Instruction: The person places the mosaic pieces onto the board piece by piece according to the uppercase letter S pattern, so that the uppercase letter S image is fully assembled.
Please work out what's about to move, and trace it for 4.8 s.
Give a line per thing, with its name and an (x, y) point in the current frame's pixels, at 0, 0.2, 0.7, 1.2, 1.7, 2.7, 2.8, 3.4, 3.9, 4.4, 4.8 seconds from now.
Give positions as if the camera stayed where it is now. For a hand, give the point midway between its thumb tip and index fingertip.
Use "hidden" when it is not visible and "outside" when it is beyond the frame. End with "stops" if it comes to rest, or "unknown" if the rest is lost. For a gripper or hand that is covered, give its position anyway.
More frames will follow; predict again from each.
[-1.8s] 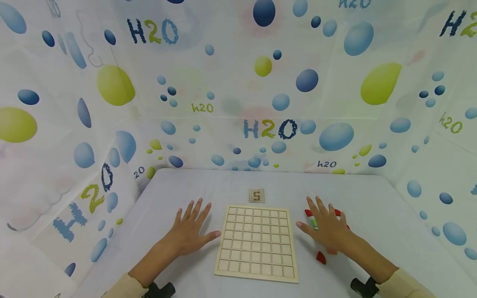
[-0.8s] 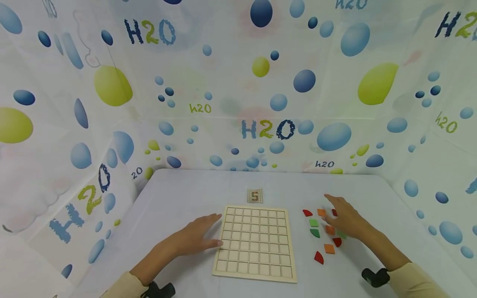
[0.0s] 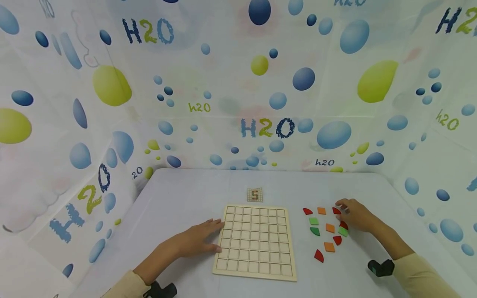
red quarter-circle tile: (336, 211) (336, 211) (336, 210) (337, 210) (330, 208) (284, 214) (280, 215) (266, 217) (263, 218) stops
right hand: (331, 212) (331, 212) (331, 213) (332, 213) (323, 212) (278, 216) (274, 217) (260, 220) (256, 221) (257, 222) (265, 216)

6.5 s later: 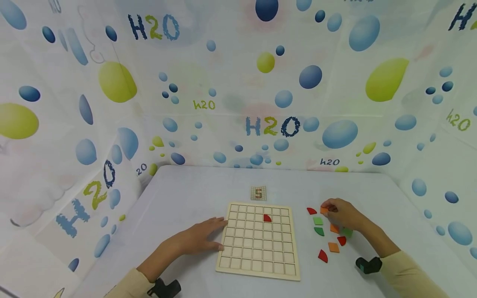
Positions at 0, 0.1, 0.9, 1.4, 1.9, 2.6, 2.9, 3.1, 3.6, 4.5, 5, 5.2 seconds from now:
orange square tile: (324, 210) (324, 210) (305, 205) (280, 210) (264, 215) (258, 216) stops
right hand: (317, 212) (317, 211) (298, 205) (274, 210) (258, 214) (251, 218) (252, 221) (252, 220) (279, 208) (299, 209) stops

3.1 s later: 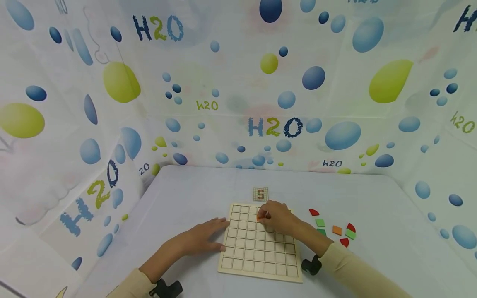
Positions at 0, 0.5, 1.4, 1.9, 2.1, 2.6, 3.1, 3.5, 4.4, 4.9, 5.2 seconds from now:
red quarter-circle tile: (314, 213) (312, 212) (309, 211) (309, 212) (306, 211) (282, 210) (259, 213) (253, 216) stops
right hand: (254, 220) (281, 209) (302, 210) (305, 213) (301, 212) (277, 211) (255, 214) (248, 217) stops

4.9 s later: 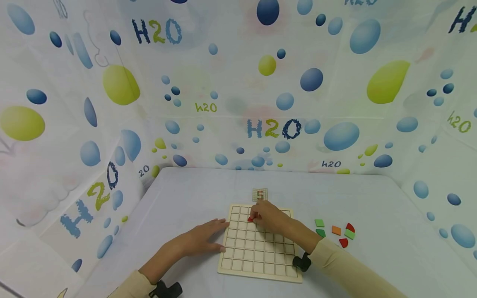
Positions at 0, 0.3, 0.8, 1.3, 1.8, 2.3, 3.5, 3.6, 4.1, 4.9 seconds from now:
light green square tile: (319, 223) (319, 223) (319, 223) (319, 223) (319, 222) (318, 222) (277, 220) (271, 221) (254, 225) (249, 228)
right hand: (247, 220) (248, 219) (290, 206) (311, 218) (312, 224) (310, 223) (270, 220) (264, 221) (245, 225) (242, 230)

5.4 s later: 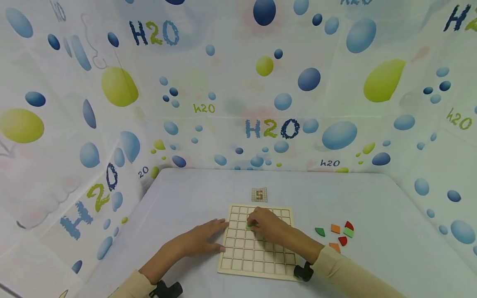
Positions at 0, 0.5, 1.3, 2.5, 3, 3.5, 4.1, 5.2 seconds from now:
dark green quarter-circle tile: (320, 232) (320, 231) (320, 231) (307, 226) (275, 224) (253, 230) (250, 233) (249, 233)
right hand: (244, 228) (273, 217) (310, 232) (299, 229) (267, 226) (244, 233) (242, 238) (244, 237)

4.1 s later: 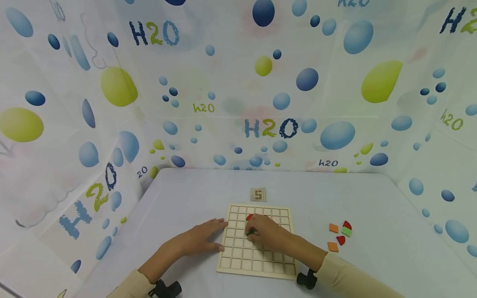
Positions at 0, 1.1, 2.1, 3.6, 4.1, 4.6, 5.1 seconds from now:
orange square tile: (333, 228) (333, 228) (333, 228) (333, 228) (334, 226) (330, 225) (324, 223)
right hand: (241, 237) (242, 237) (243, 234) (318, 212) (325, 227) (322, 226) (314, 224)

